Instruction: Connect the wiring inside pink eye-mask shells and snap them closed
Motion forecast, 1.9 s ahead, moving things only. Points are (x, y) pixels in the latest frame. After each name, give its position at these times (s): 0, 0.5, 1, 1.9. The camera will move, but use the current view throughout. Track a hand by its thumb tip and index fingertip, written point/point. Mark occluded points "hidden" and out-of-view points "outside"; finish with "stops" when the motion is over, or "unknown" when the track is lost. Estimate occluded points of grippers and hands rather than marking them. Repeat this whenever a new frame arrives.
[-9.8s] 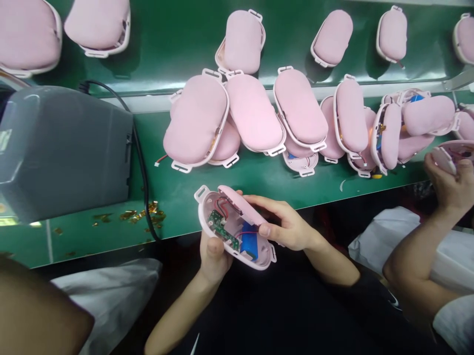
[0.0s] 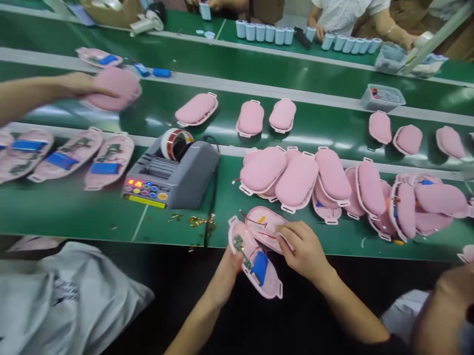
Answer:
pink eye-mask shell with circuit board and blue battery: (258, 249) (241, 229) (241, 261) (248, 259)
left hand: (238, 249)/(246, 230) (240, 268)/(250, 221) (213, 255)/(246, 248) (225, 255)/(245, 236)

